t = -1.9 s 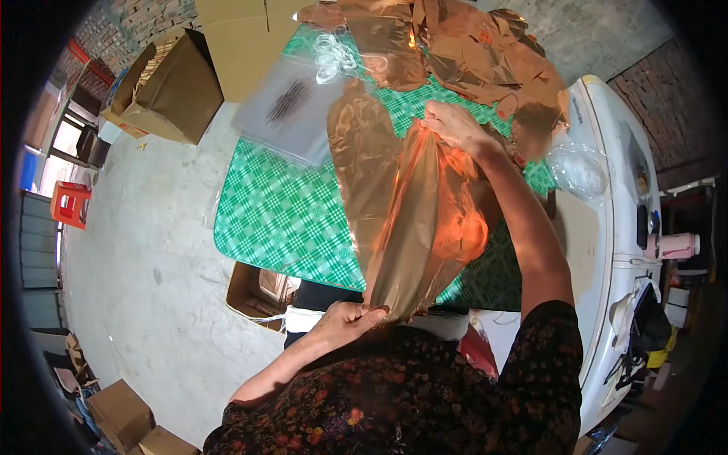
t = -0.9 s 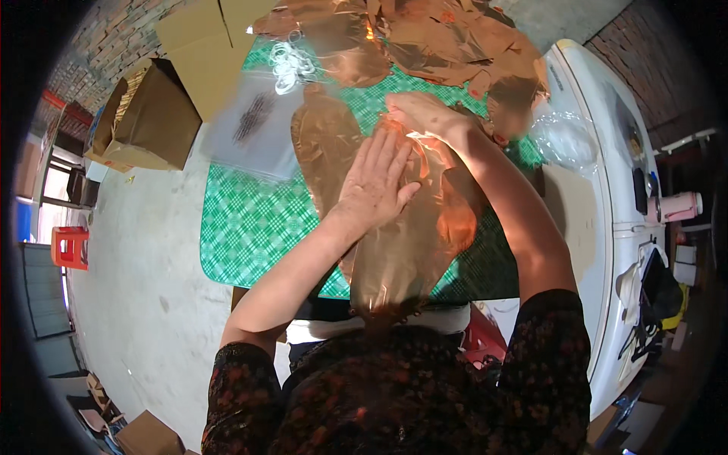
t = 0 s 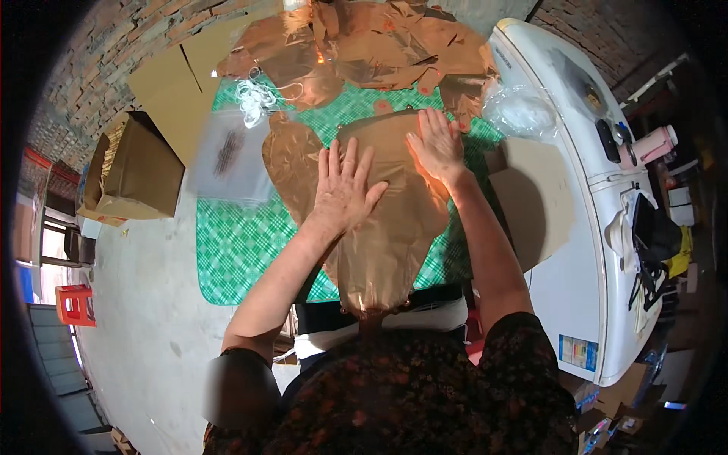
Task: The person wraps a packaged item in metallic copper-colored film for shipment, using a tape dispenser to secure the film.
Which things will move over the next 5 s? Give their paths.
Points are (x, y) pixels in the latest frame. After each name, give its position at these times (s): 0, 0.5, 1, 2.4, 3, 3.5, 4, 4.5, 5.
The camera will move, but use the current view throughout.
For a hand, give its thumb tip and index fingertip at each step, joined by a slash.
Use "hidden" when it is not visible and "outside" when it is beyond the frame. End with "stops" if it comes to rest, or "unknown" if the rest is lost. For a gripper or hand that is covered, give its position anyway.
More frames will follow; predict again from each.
copper-colored foil balloon: (370, 205) (367, 204) (362, 206) (362, 207) (363, 213) (361, 217) (364, 214) stops
left hand: (381, 184)/(366, 147) (389, 174)/(375, 136) (385, 174)/(373, 137) (386, 173)/(384, 136) (383, 174)/(366, 154) (382, 173)/(382, 135) (389, 172)/(374, 148) (379, 169)/(381, 136) (383, 182)/(368, 148)
right hand: (409, 136)/(423, 112) (407, 135)/(421, 109) (430, 134)/(451, 137) (403, 155)/(406, 127) (435, 188)/(439, 159) (406, 209)/(407, 177) (442, 207)/(446, 176) (410, 219)/(411, 185) (404, 225)/(404, 191)

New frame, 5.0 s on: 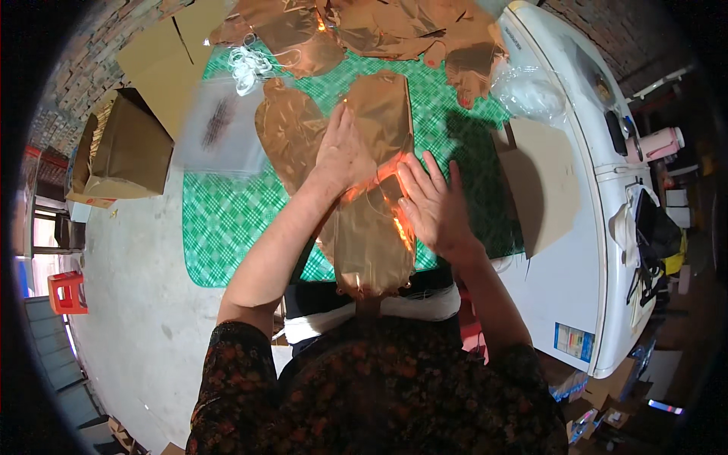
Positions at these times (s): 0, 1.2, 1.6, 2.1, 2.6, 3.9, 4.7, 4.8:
left hand: (382, 156)/(367, 120) (387, 144)/(387, 107) (374, 144)/(373, 113) (390, 108)/(390, 67) (421, 138)/(412, 110) (408, 211)/(386, 159) (407, 200)/(388, 146) (406, 194)/(388, 141)
right hand: (405, 202)/(405, 166) (389, 173)/(405, 134) (385, 174)/(399, 132) (388, 174)/(399, 136) (380, 175)/(390, 138) (400, 152)/(401, 120) (391, 133)/(396, 101) (391, 134)/(396, 101)

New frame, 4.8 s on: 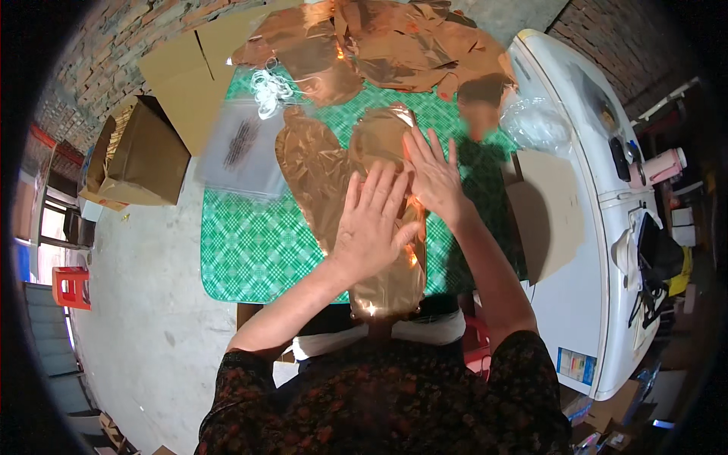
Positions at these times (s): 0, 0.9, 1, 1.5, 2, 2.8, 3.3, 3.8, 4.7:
left hand: (417, 224)/(403, 173) (417, 142)/(408, 116) (417, 142)/(407, 117) (419, 137)/(416, 120) (411, 138)/(409, 109) (402, 153)/(403, 126) (400, 155)/(401, 128) (396, 157)/(397, 124) (314, 206)/(303, 196)
right hand: (404, 165)/(410, 133) (403, 166)/(408, 133) (403, 166)/(409, 132) (402, 168)/(406, 138) (403, 165)/(408, 137) (418, 239)/(415, 205) (427, 268)/(415, 243) (387, 164)/(394, 140) (380, 173)/(388, 146)

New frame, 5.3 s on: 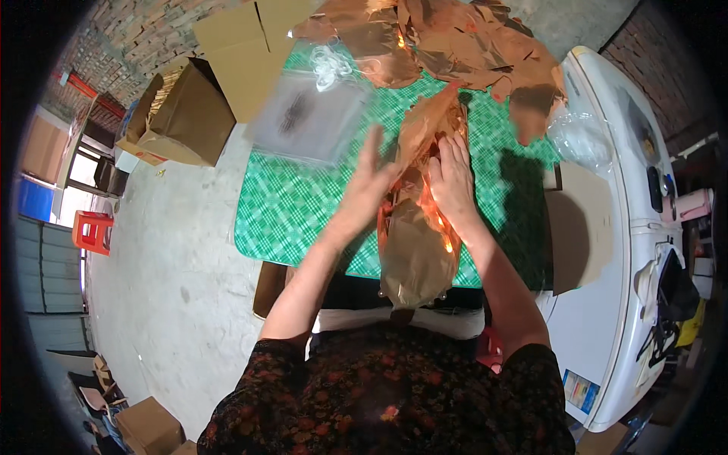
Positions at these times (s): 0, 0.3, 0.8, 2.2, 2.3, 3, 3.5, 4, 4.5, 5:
left hand: (395, 171)/(371, 127) (398, 227)/(368, 173) (388, 240)/(376, 206) (406, 174)/(414, 140) (407, 173)/(415, 140) (432, 185)/(423, 145) unknown
right hand: (430, 159)/(437, 139) (433, 158)/(437, 145) (435, 162)/(439, 138) (447, 162)/(457, 119) (447, 162)/(454, 121) (446, 164)/(448, 139) (477, 143)/(479, 118) (439, 136)/(441, 109) (414, 144)/(404, 120) (434, 137)/(429, 106)

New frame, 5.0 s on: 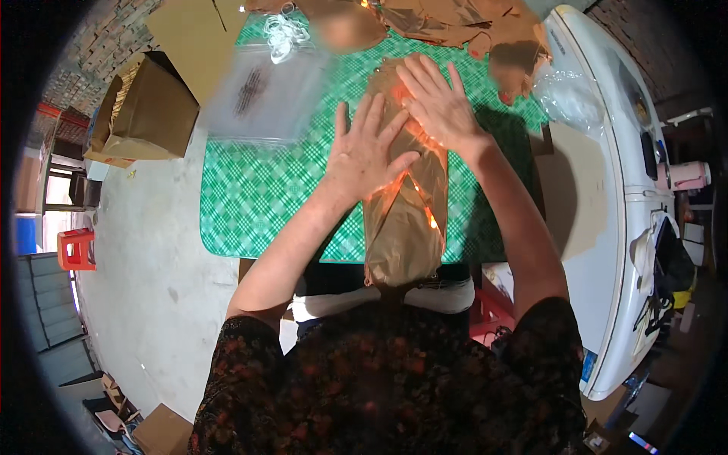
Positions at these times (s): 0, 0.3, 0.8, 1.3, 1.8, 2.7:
right hand: (412, 100)/(405, 68) (430, 157)/(425, 120) (412, 235)/(398, 201) (375, 279)/(355, 225) (474, 250)/(488, 211) (601, 167)/(606, 160)

